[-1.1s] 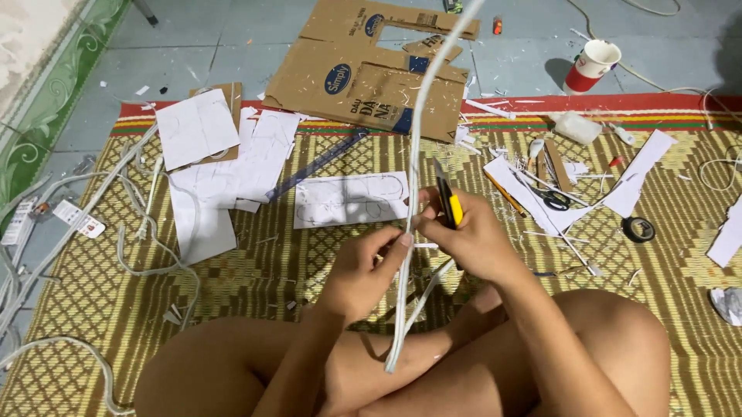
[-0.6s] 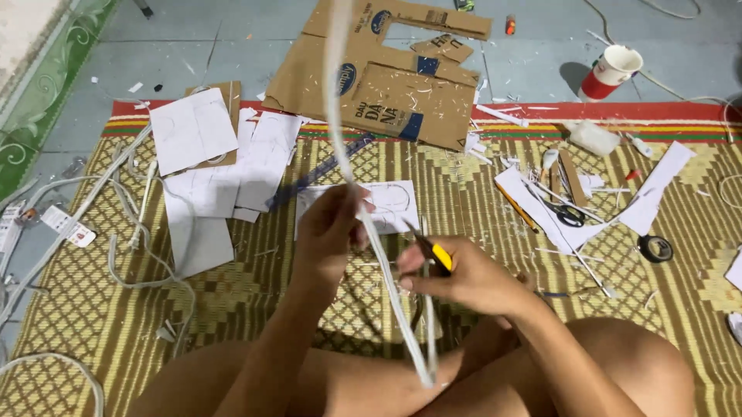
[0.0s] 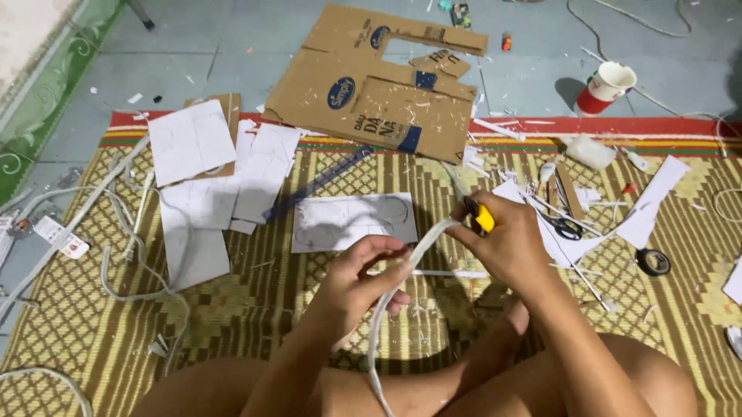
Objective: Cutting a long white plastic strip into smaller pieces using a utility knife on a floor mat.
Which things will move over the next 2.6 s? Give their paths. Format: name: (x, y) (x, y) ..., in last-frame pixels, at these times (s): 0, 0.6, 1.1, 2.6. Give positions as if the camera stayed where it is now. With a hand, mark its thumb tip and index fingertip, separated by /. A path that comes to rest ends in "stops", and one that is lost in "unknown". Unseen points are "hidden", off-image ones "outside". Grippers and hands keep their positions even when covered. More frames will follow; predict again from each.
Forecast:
yellow and black utility knife: (480, 214) (443, 230) (427, 255) (419, 261)
left hand: (405, 267)/(401, 250) (415, 265)/(423, 270) (396, 247)/(418, 253) (387, 249)/(406, 269)
right hand: (450, 232)/(459, 219) (420, 233)/(421, 224) (420, 259)/(418, 267) (410, 261)/(417, 275)

